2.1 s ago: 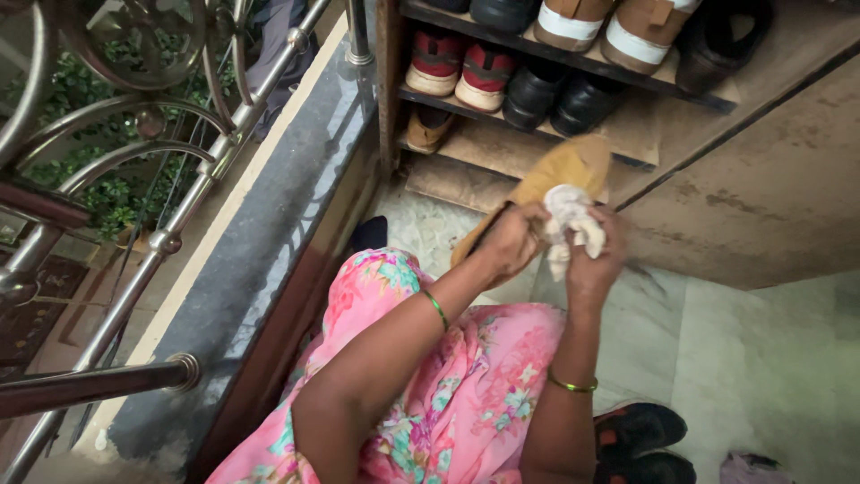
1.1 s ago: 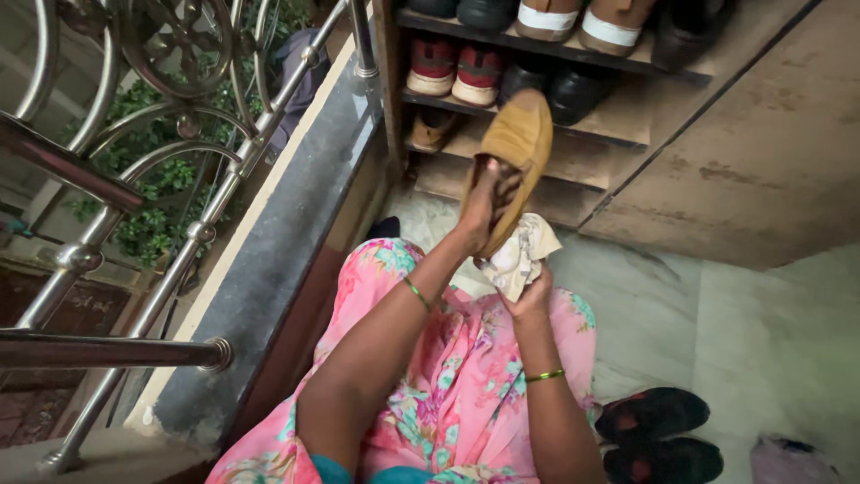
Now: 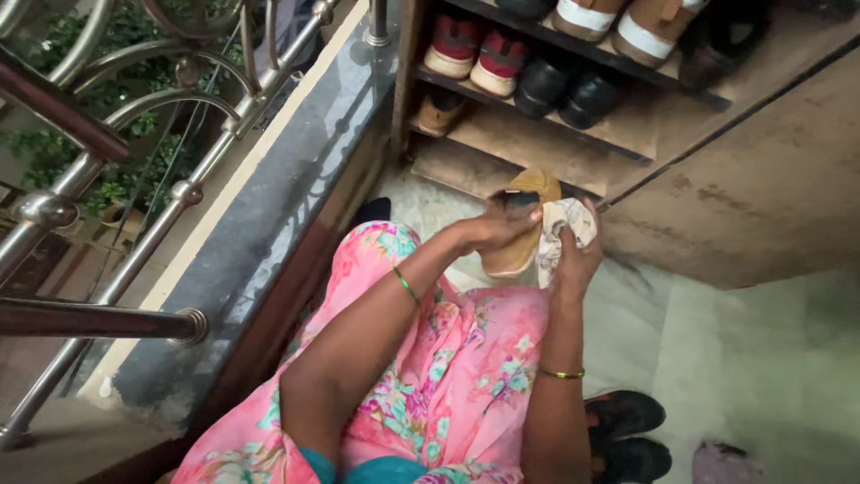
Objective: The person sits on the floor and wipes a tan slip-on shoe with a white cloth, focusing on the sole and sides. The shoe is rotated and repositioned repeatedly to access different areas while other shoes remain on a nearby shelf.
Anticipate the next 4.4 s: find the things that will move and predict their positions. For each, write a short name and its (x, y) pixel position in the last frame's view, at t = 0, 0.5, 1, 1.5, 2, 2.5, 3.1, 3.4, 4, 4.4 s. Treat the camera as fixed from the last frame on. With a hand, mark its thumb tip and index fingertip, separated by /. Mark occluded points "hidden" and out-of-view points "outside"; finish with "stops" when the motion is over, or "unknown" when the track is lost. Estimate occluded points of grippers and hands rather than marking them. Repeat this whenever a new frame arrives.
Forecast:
tan slip-on shoe: (520, 222) (491, 223) (507, 236) (526, 231) (509, 196) (509, 183) (512, 192) (522, 187) (531, 193) (515, 195)
white cloth: (563, 234) (537, 236) (552, 236) (571, 223) (549, 234) (531, 226) (526, 246) (544, 237) (567, 236) (557, 236)
left hand: (538, 217)/(539, 208) (523, 181)/(514, 181) (541, 201)/(553, 224) (546, 211)/(550, 217) (529, 181)/(543, 214) (499, 161)/(536, 171) (499, 174)/(512, 170) (491, 180)/(515, 175) (496, 187)/(520, 182) (492, 187)/(514, 180)
right hand: (560, 224)/(580, 205) (524, 229)/(545, 208) (543, 227)/(560, 210) (563, 217)/(575, 201) (541, 228)/(563, 202) (522, 228)/(532, 209) (516, 247)/(528, 249) (532, 242)/(555, 232) (551, 235)/(573, 227) (542, 237)/(563, 228)

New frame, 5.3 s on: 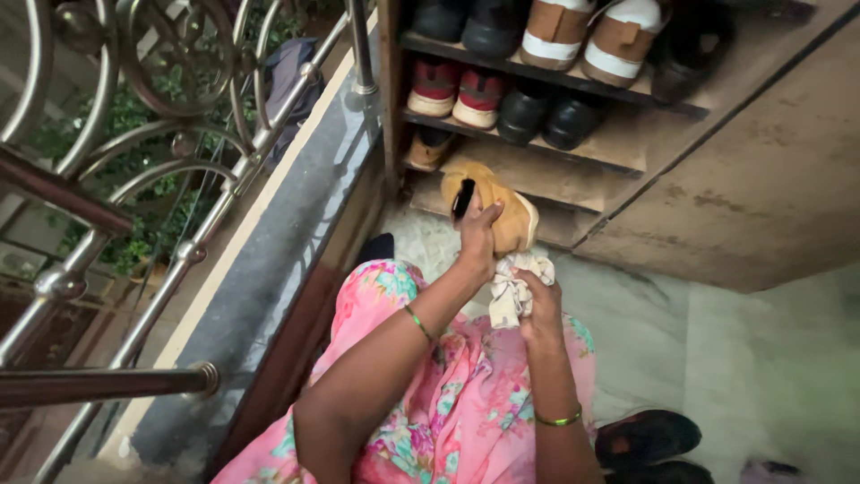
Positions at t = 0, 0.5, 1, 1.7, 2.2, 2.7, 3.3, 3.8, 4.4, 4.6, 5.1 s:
tan slip-on shoe: (490, 208) (491, 219) (534, 244) (519, 252) (507, 226) (525, 243) (528, 252) (532, 250) (514, 246) (513, 248) (522, 240)
white cloth: (517, 285) (518, 270) (585, 252) (566, 270) (545, 258) (541, 260) (585, 254) (588, 258) (563, 251) (500, 265) (487, 269)
left hand: (500, 206)/(490, 179) (505, 218)/(494, 197) (535, 281)/(554, 261) (532, 293)/(529, 280) (493, 203)/(520, 198) (520, 220)/(557, 235) (544, 240)/(559, 258) (558, 270)/(564, 255) (528, 241)/(549, 231) (538, 243)/(561, 234) (540, 241)/(565, 234)
right hand: (518, 272)/(521, 259) (512, 269)/(533, 255) (582, 247)/(605, 240) (542, 272)/(577, 261) (521, 265)/(564, 251) (525, 265)/(549, 247) (577, 259)/(600, 238) (578, 258)/(605, 240) (561, 259)/(559, 235) (497, 279)/(490, 252) (484, 280)/(477, 256)

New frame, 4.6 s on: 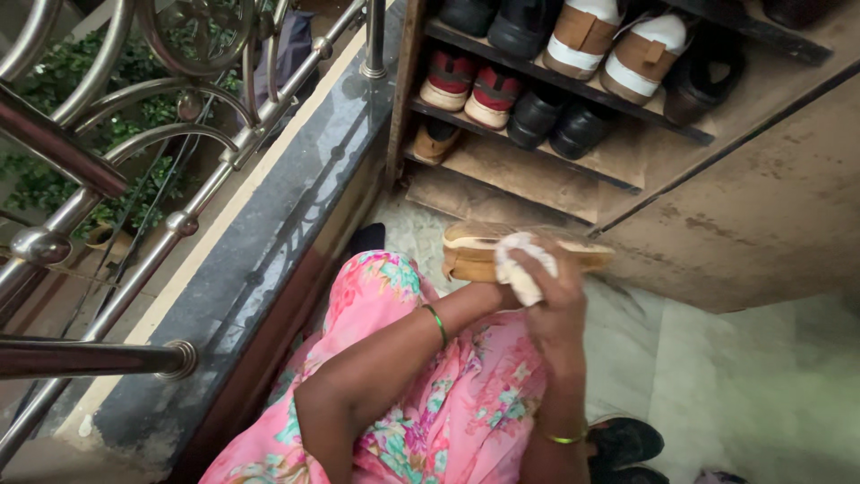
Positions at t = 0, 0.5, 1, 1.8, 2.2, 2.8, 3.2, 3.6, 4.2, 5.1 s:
tan slip-on shoe: (521, 249) (531, 241) (525, 250) (535, 253) (545, 252) (539, 232) (532, 243) (525, 237) (524, 217) (518, 232)
white cloth: (521, 265) (511, 267) (589, 257) (644, 264) (610, 265) (581, 269) (592, 238) (557, 256) (541, 251) (578, 247)
left hand: (548, 246)/(570, 239) (550, 244)/(574, 240) (534, 242)/(559, 240) (551, 279)/(558, 270) (557, 257)/(557, 266) (540, 214)/(561, 212) (531, 209)/(567, 216) (519, 200)/(559, 211) (505, 187)/(550, 196) (576, 275)/(553, 252)
right hand: (517, 278)/(514, 251) (506, 278)/(502, 253) (582, 264)/(588, 240) (637, 265)/(668, 253) (604, 264)/(634, 252) (580, 266)/(605, 246) (580, 245)/(610, 218) (552, 264)/(569, 235) (533, 267)/(545, 233) (570, 252)/(594, 233)

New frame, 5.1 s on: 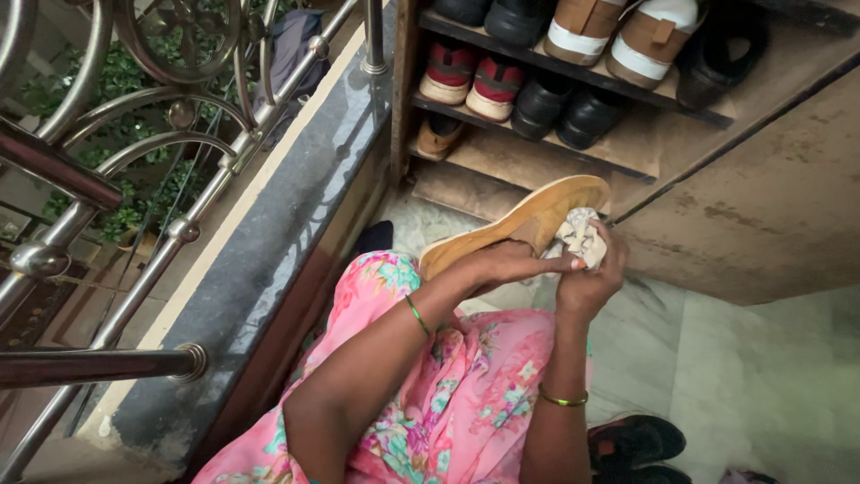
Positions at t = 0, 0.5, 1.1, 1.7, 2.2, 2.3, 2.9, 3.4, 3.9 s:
tan slip-on shoe: (516, 225) (527, 200) (494, 167) (475, 153) (464, 151) (465, 150) (515, 202) (512, 243) (526, 227)
white cloth: (579, 238) (560, 234) (523, 274) (479, 287) (496, 286) (504, 285) (607, 228) (584, 219) (550, 235)
left hand: (575, 267)/(555, 244) (526, 185)/(524, 200) (461, 152)/(491, 143) (434, 144)/(462, 127) (434, 142)/(462, 125) (436, 141)/(463, 124) (510, 176)/(540, 174) (533, 204)/(569, 219) (514, 193)/(553, 198)
right hand: (571, 243)/(595, 222) (555, 244)/(576, 217) (523, 286)/(524, 250) (492, 273)/(490, 252) (497, 277)/(495, 254) (505, 278)/(503, 257) (607, 234)/(631, 212) (556, 237)/(598, 207) (540, 252)/(559, 224)

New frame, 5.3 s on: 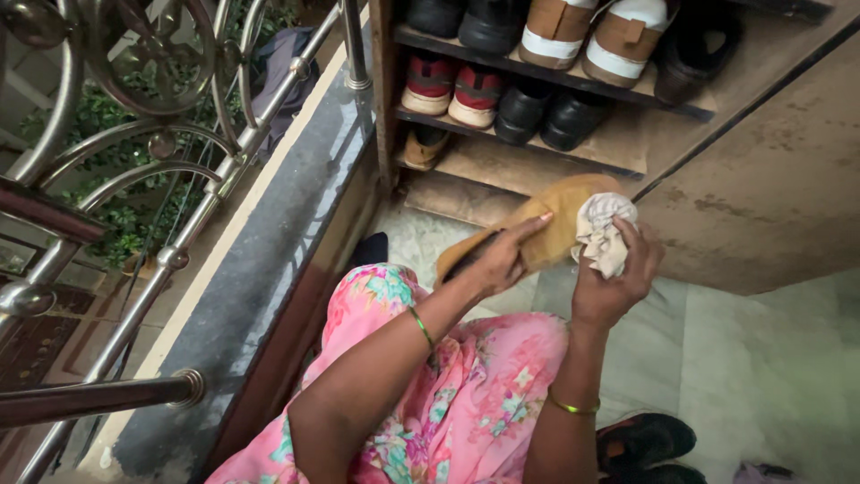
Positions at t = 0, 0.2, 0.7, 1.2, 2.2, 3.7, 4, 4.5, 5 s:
tan slip-on shoe: (535, 229) (535, 235) (517, 228) (512, 235) (511, 246) stops
white cloth: (605, 231) (589, 232) (590, 247) (565, 248) (519, 261) (524, 257) (574, 251) (540, 251) (600, 243)
left hand: (541, 221)/(560, 218) (551, 221)/(574, 223) (549, 235)/(539, 248) (543, 255)/(556, 236) (548, 272)/(560, 252) (549, 269)/(561, 256) (536, 269)/(545, 255) (543, 261)/(554, 245) (544, 261)/(541, 256)
right hand: (589, 245)/(613, 223) (579, 241)/(600, 219) (582, 261)/(599, 235) (558, 266)/(571, 235) (517, 273)/(519, 244) (523, 274)/(526, 241) (571, 258)/(582, 235) (535, 271)/(542, 236) (594, 256)/(609, 234)

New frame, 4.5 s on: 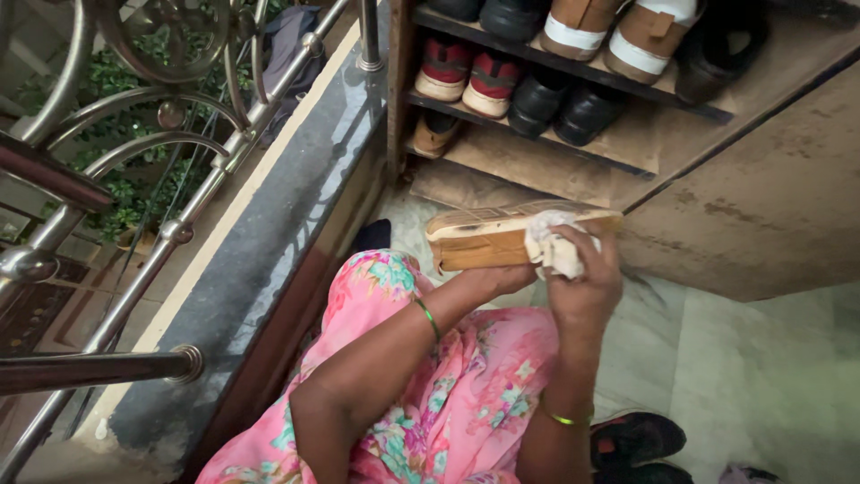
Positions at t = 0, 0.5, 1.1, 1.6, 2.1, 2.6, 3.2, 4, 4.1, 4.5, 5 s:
tan slip-on shoe: (519, 238) (519, 240) (523, 239) (524, 242) (533, 248) (527, 217) (548, 248) (522, 189) (529, 192) (511, 171) (497, 161)
white cloth: (555, 243) (615, 239) (581, 244) (631, 242) (633, 237) (573, 245) (634, 239) (560, 241) (570, 235) (546, 243) (505, 276)
left hand: (553, 253)/(565, 237) (554, 253)/(550, 248) (548, 236)/(560, 246) (551, 266)/(559, 253) (555, 252)/(546, 271) (532, 207)/(546, 206) (557, 228)/(570, 241) (504, 175)/(523, 167) (512, 177)/(533, 170) (490, 158)/(509, 144) (482, 152)/(497, 137)
right hand: (548, 263)/(558, 227) (607, 251)/(625, 229) (577, 258)/(589, 228) (615, 250)/(643, 232) (617, 246)/(648, 227) (563, 258)/(581, 228) (617, 242)/(650, 227) (553, 252)/(570, 224) (559, 246)/(581, 219) (537, 259)/(550, 228) (506, 293)/(501, 258)

